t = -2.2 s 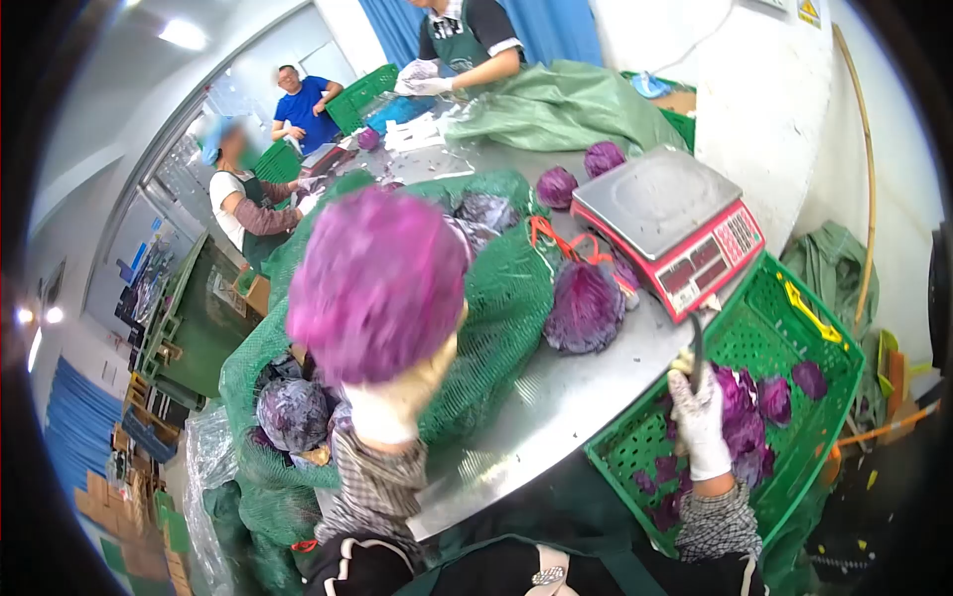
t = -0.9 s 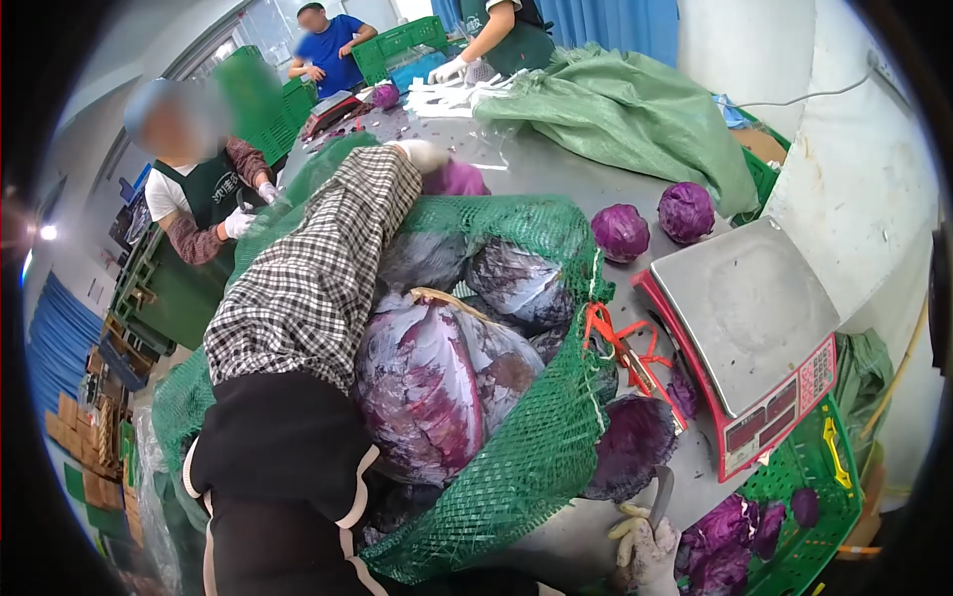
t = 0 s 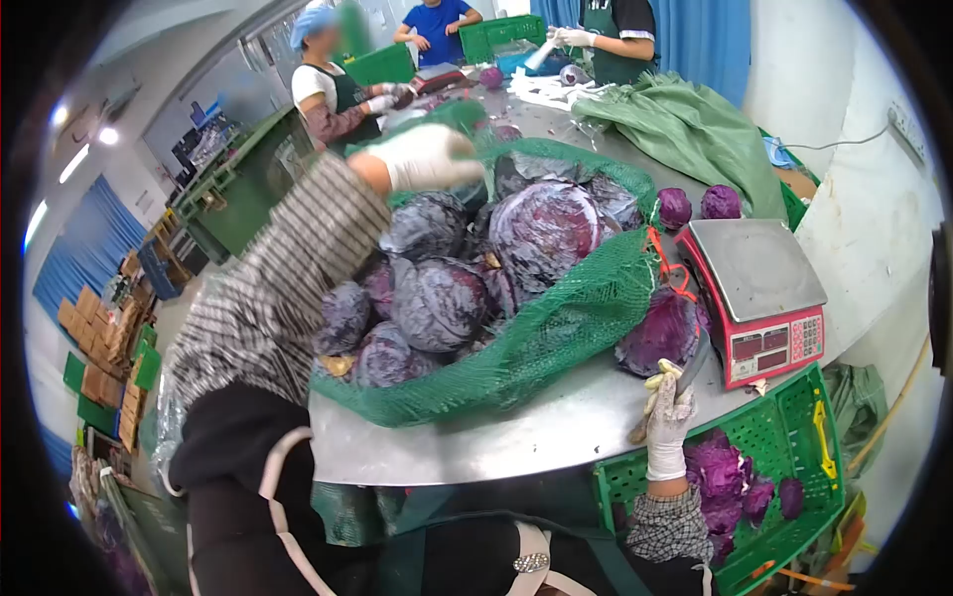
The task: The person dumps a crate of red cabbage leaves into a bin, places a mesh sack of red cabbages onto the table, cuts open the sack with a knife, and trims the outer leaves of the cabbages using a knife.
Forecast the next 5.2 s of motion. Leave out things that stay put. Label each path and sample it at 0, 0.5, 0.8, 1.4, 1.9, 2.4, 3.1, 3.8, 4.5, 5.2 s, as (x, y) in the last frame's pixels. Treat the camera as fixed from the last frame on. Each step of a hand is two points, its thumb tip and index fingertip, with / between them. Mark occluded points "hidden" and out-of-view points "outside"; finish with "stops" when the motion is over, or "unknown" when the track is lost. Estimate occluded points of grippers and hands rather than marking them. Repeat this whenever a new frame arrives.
large red cabbage: (548, 235) (561, 228) (566, 247) (606, 379) (615, 442) (636, 446) (648, 444) (658, 447) (655, 441) (581, 446)
curved knife: (691, 370) (690, 277) (653, 276) (717, 388) (705, 451) (673, 467) (677, 459) (690, 469) (697, 463) (672, 441)
left hand: (478, 175)/(464, 163) (541, 178)/(524, 199) (560, 220)/(524, 216) (589, 463)/(564, 365) (617, 494)/(639, 392) (634, 486)/(658, 387) (646, 491)/(671, 395) (658, 487)/(685, 402) (669, 471)/(677, 379) (543, 504)/(560, 394)
right hand: (665, 380)/(662, 367) (638, 324)/(646, 301) (624, 297)/(628, 274) (660, 438)/(657, 399) (663, 481)/(656, 466) (654, 518)/(683, 492) (663, 510)/(678, 502) (680, 504)/(689, 496) (688, 490)/(697, 480) (641, 481)/(646, 463)

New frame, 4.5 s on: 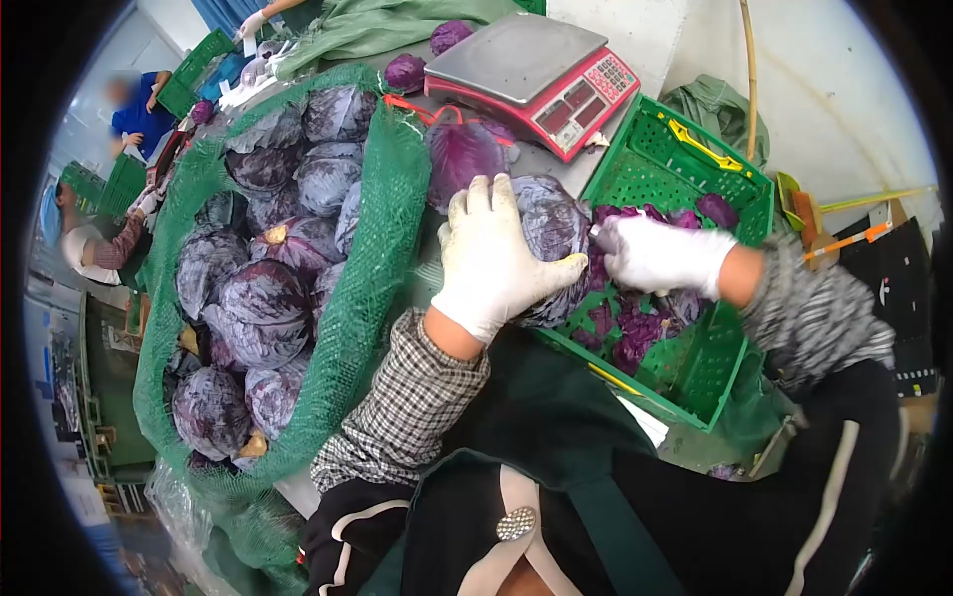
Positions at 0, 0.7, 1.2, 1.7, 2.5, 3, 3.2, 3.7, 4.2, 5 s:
large red cabbage: (533, 247) (482, 312) (482, 294) (516, 307) (499, 291) (483, 278) (480, 281) (466, 325) (464, 315) (468, 305)
curved knife: (593, 232) (549, 234) (527, 192) (545, 255) (524, 247) (508, 240) (513, 219) (594, 218) (618, 222) (497, 278)
grey-blue outer cabbage leaf: hidden hidden (405, 325) (634, 184) (645, 197) stops
veined purple cabbage leaf: hidden hidden hidden hidden hidden hidden hidden (561, 252) (576, 266) hidden
left hand: (567, 257)/(492, 177) (492, 387)/(403, 283) (420, 349)/(391, 310) (524, 331)/(501, 217) (515, 303)/(460, 234) (527, 310)/(482, 245) (528, 308)/(477, 241) (463, 374)/(403, 318) (491, 363)/(407, 290) (472, 341)/(405, 266)
right hand: (608, 260)/(609, 247) (556, 289)/(548, 273) (533, 247)/(529, 235) (550, 257)/(550, 254) (653, 254)/(651, 248) (541, 292)/(539, 245) (540, 263)/(532, 234) (601, 256)/(601, 246) (621, 264)/(612, 254) (527, 327)/(525, 282)

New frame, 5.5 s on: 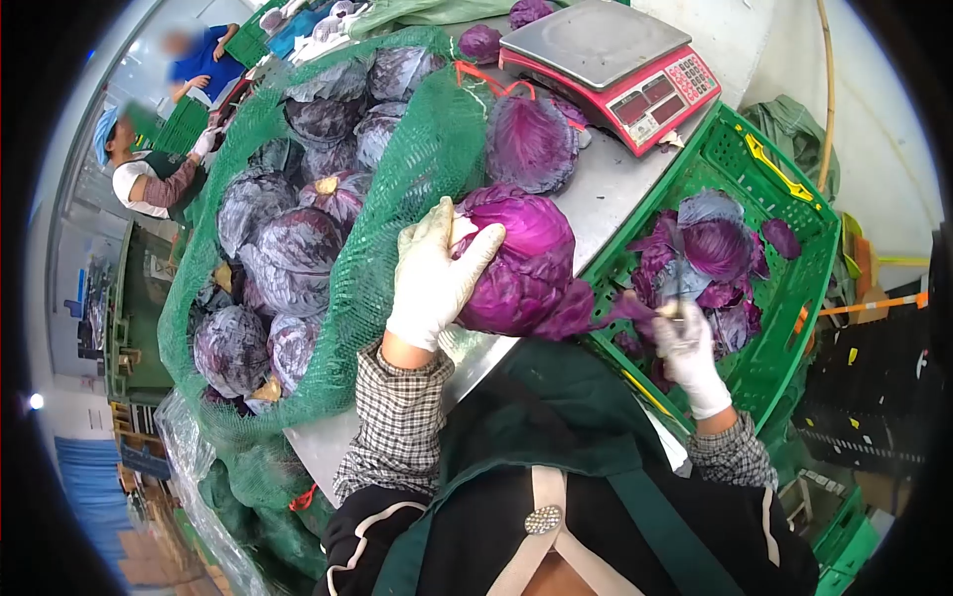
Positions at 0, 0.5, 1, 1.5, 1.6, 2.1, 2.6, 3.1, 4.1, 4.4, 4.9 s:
large red cabbage: (509, 259) (560, 278) (558, 281) (572, 273) (570, 271) (562, 303) (556, 288) (549, 269) (584, 247) (533, 273) (534, 268)
curved knife: (679, 280) (629, 212) (591, 191) (552, 171) (546, 175) (654, 174) (651, 171) (771, 287) (627, 151) (680, 177) (656, 212)
large purple cabbage leaf: hidden hidden hidden hidden hidden (622, 214) (614, 215) (726, 335) hidden hidden hidden
bright magenta cabbage leaf: hidden hidden hidden hidden hidden hidden hidden hidden (619, 186) (637, 217) (753, 312)
left hand: (497, 240)/(440, 201) (542, 327)/(516, 201) (577, 317)/(533, 203) (591, 303)/(539, 201) (589, 301)/(536, 203) (540, 350)/(511, 260) (513, 329)/(516, 213) (551, 317)/(491, 219) (610, 294)/(563, 208) (525, 340)/(467, 240) (517, 324)/(466, 228)
right hand: (660, 317)/(667, 310) (620, 271)/(623, 237) (613, 288)/(616, 229) (599, 215)/(592, 188) (593, 206)/(590, 182) (647, 210)/(656, 220) (647, 212)/(652, 213) (757, 297)/(770, 288) (638, 201)/(640, 182) (683, 215)/(675, 220) (645, 280)/(654, 234)

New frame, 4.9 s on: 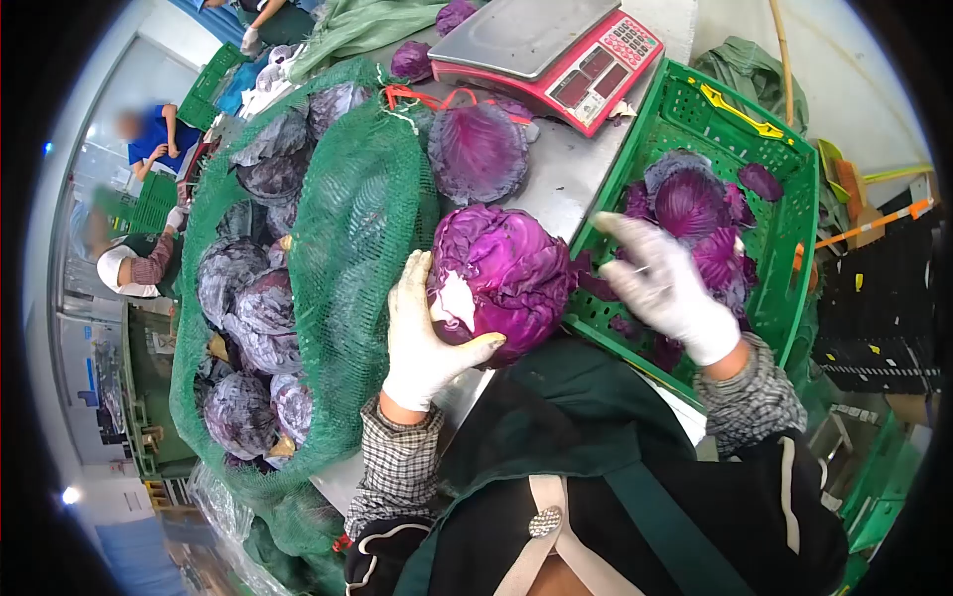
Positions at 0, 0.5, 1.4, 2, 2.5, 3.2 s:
large red cabbage: (499, 282) (500, 286) (513, 311) (500, 254) (465, 243) (511, 318)
curved knife: (614, 193) (586, 247) (584, 234) (595, 230) (581, 205) (578, 255)
left hand: (494, 340)/(422, 257) (494, 342)/(426, 255) (485, 383)/(442, 276) (474, 265)/(424, 213) (422, 237)/(397, 225) (510, 373)/(438, 279)
right hand: (615, 268)/(614, 218) (590, 297)/(590, 285) (577, 298)/(567, 268) (581, 291)/(572, 259) (559, 268)/(560, 232) (569, 312)/(568, 278)

